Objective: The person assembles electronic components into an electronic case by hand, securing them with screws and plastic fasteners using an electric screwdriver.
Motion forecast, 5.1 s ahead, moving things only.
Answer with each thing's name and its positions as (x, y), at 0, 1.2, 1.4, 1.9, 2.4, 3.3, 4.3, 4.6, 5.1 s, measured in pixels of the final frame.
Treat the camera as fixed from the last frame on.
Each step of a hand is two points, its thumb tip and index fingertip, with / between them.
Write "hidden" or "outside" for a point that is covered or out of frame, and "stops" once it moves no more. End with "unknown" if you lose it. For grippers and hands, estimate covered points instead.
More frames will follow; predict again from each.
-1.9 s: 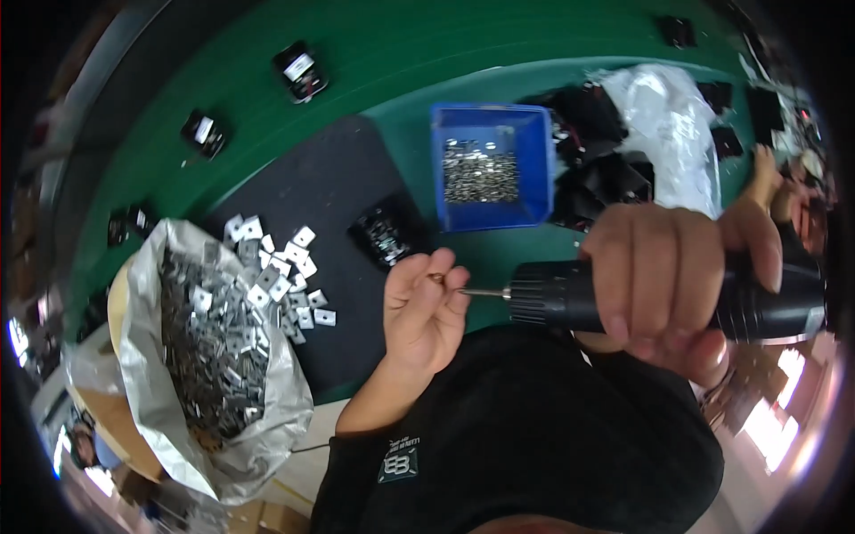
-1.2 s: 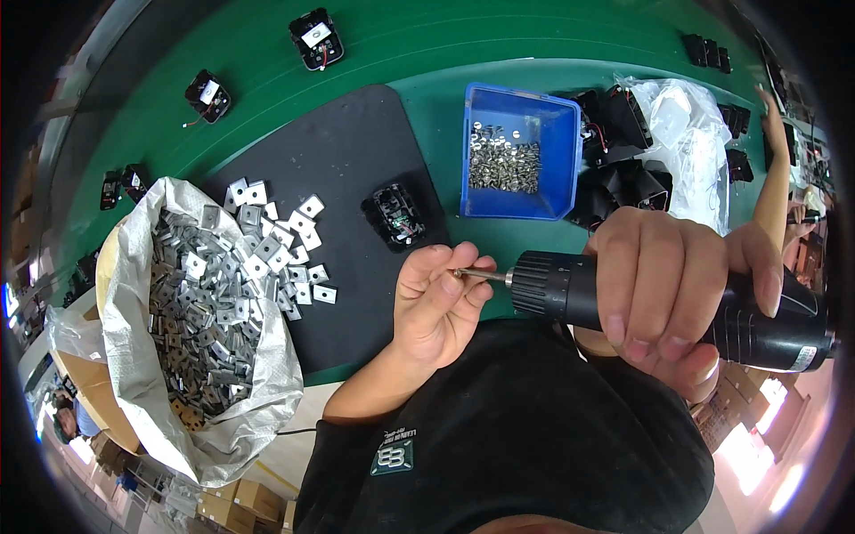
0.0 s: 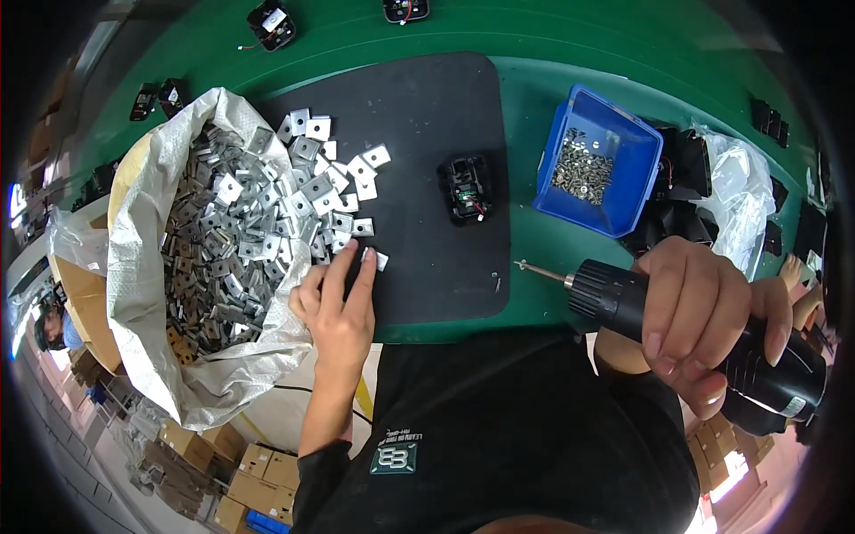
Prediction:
black electric screwdriver: (688, 330) (708, 295) (691, 270) (629, 243) (615, 238) (738, 313) (766, 394) (763, 373) (741, 299)
black electronic case: (466, 188) (457, 193) (465, 190) (466, 201) (467, 202) (482, 86) (451, 17) stops
square metal plate: (379, 260) (459, 184) (464, 183) (466, 191) (468, 190) (479, 72) (451, 13) stops
small silver screw: (521, 264) (545, 228) (515, 200) (454, 178) hidden hidden hidden hidden hidden
small silver screw: hidden hidden hidden hidden hidden hidden (728, 276) (708, 255) hidden
left hand: (361, 278)/(368, 257) (445, 192)/(440, 171) (446, 205)/(443, 141) (473, 234)/(460, 157) (475, 232)/(465, 157) (481, 119)/(485, 37) (639, 249)/(644, 241) (619, 276)/(623, 272) (454, 180)/(494, 151)
right hand: (689, 410)/(769, 355) (702, 358)/(775, 290) (661, 312)/(750, 236) (572, 251)/(662, 198) (551, 247)/(632, 201) (713, 295)/(781, 272) unknown

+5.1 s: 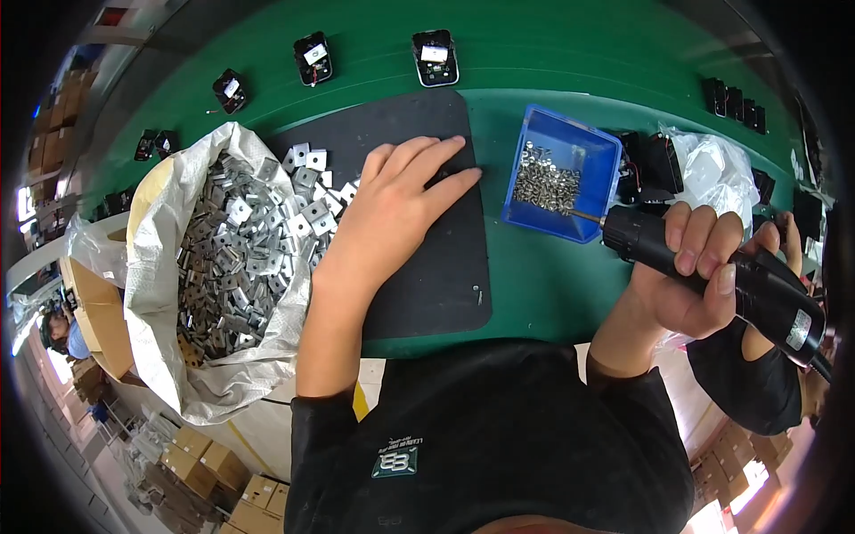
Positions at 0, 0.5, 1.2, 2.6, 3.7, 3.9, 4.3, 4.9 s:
black electric screwdriver: (708, 271) (707, 260) (705, 251) (690, 254) (689, 329) (680, 323) (629, 234) (573, 207)
black electronic case: hidden (445, 187) (445, 187) (445, 187) (445, 187) (445, 187) (445, 187) (451, 205)
square metal plate: hidden (357, 204) (435, 188) (446, 196) (446, 196) (446, 196) (446, 196) (455, 205)
small silver screw: hidden hidden hidden (536, 199) (518, 276) (510, 271) (463, 190) hidden
left hand: (435, 198)/(467, 171) (352, 213)/(353, 191) (422, 196)/(417, 182) (433, 201)/(438, 154) (502, 292)/(514, 279) (497, 293)/(508, 274) (446, 245)/(437, 155) (460, 244)/(454, 171)
right hand: (727, 285)/(778, 223) (722, 276)/(766, 220) (717, 270)/(763, 206) (701, 284)/(764, 203) (723, 419)/(784, 341) (708, 425)/(780, 338) (633, 296)/(711, 202) (535, 224)/(606, 144)

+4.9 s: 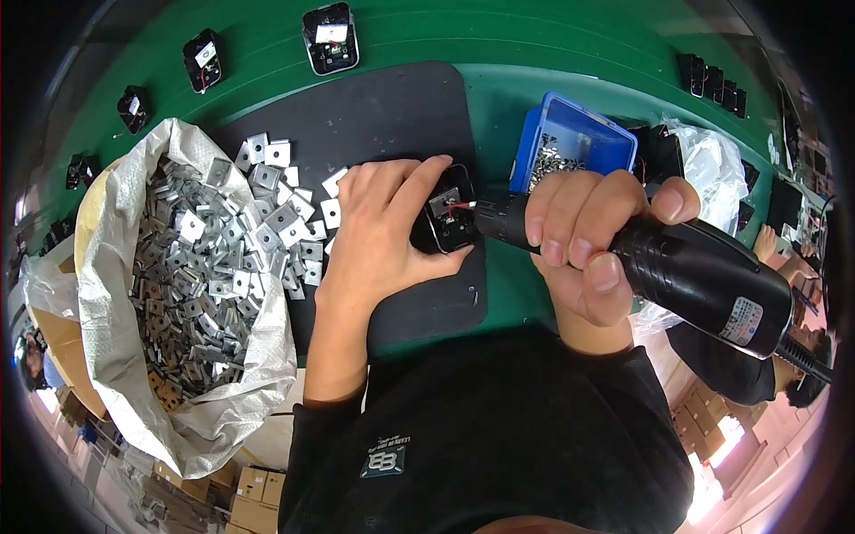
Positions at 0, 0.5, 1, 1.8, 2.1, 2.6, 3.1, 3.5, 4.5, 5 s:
black electric screwdriver: (628, 254) (614, 256) (757, 336) (755, 349) (758, 343) (708, 211) (719, 232) (725, 256) (731, 291) (741, 304)
black electronic case: (448, 210) (449, 212) (459, 148) (397, 18) stops
black electronic case: hidden hidden hidden hidden hidden (449, 243) (436, 231) (436, 231) (445, 224) (451, 223)
square metal plate: (445, 202) (449, 201) (452, 134) (395, 13) stops
square metal plate: hidden hidden hidden (336, 183) (336, 183) (336, 183) (335, 182) (417, 224) (444, 214) (448, 216)
left hand: (451, 245)/(445, 163) (454, 241)/(453, 167) (445, 181)/(461, 97) (620, 213)/(615, 211) (620, 221)/(613, 220) (435, 236)/(445, 211) (333, 193)/(321, 172) (404, 234)/(392, 224) (440, 223)/(445, 190) (558, 222)/(581, 206)
right hand: (576, 263)/(676, 188) (529, 272)/(598, 223) (731, 380)/(825, 328) (755, 389)/(794, 376) (759, 380)/(800, 365) (677, 162)/(733, 148) (725, 220)/(770, 190) (738, 255)/(782, 212) (741, 328)/(791, 275) (752, 344)/(799, 295)

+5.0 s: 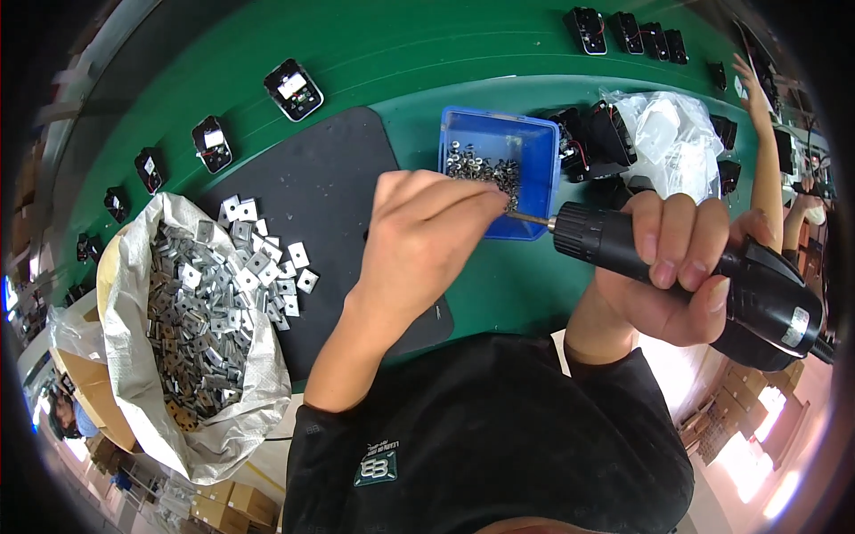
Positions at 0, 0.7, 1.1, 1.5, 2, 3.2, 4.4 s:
black electric screwdriver: (688, 263) (672, 318) (657, 339) (636, 344) (616, 347) (513, 273) (695, 495)
black electronic case: (393, 244) (390, 241) (390, 241) (390, 241) (390, 241) (406, 251) (357, 37)
square metal plate: (390, 238) (391, 240) (391, 240) (391, 240) (391, 240) (400, 243) (353, 33)
small silver screw: (506, 211) (477, 272) (455, 291) (440, 299) (441, 329) hidden hidden
left hand: (489, 224)/(503, 204) (455, 290)/(464, 261) (445, 303)/(451, 279) (430, 309)/(434, 291) (457, 335)/(455, 322) (419, 281)/(392, 216) (376, 64)/(339, 4)
right hand: (715, 308)/(770, 231) (713, 402)/(787, 318) (693, 426)/(778, 350) (672, 441)/(761, 363) (632, 432)/(710, 385) (452, 294)/(508, 234) outside

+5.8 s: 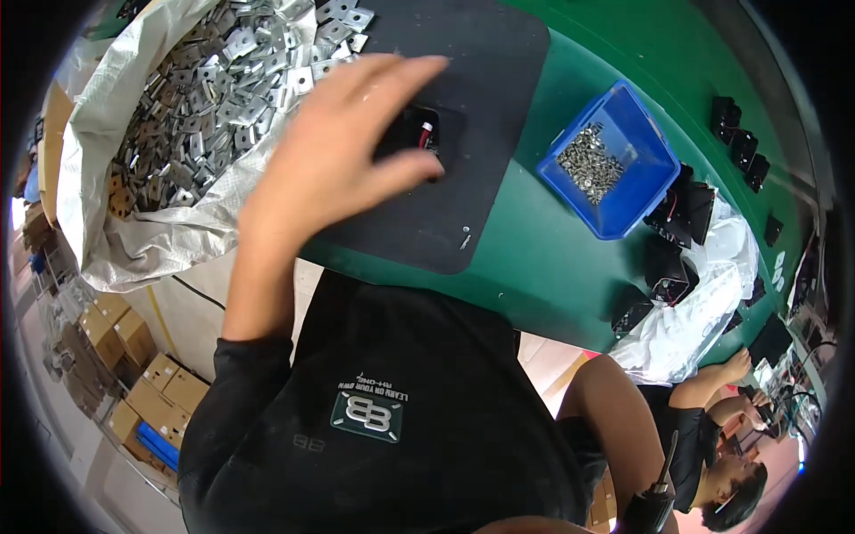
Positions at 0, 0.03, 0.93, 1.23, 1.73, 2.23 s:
black electric screwdriver: (647, 517) (646, 517) (639, 524) (647, 510) (674, 488) (732, 203)
black electronic case: (418, 138) (418, 138) (418, 138) (418, 138) (386, 135) (462, 138)
square metal plate: (364, 125) (364, 125) (442, 141) (423, 139) (381, 125) (460, 128)
left hand: (404, 140)/(426, 75) (390, 126)/(400, 68) (425, 152)/(430, 135) (412, 149)/(408, 136) (383, 132)/(390, 105) (440, 128)/(458, 84)
right hand: outside outside outside outside (717, 528)/(741, 508) (691, 134)/(751, 156)

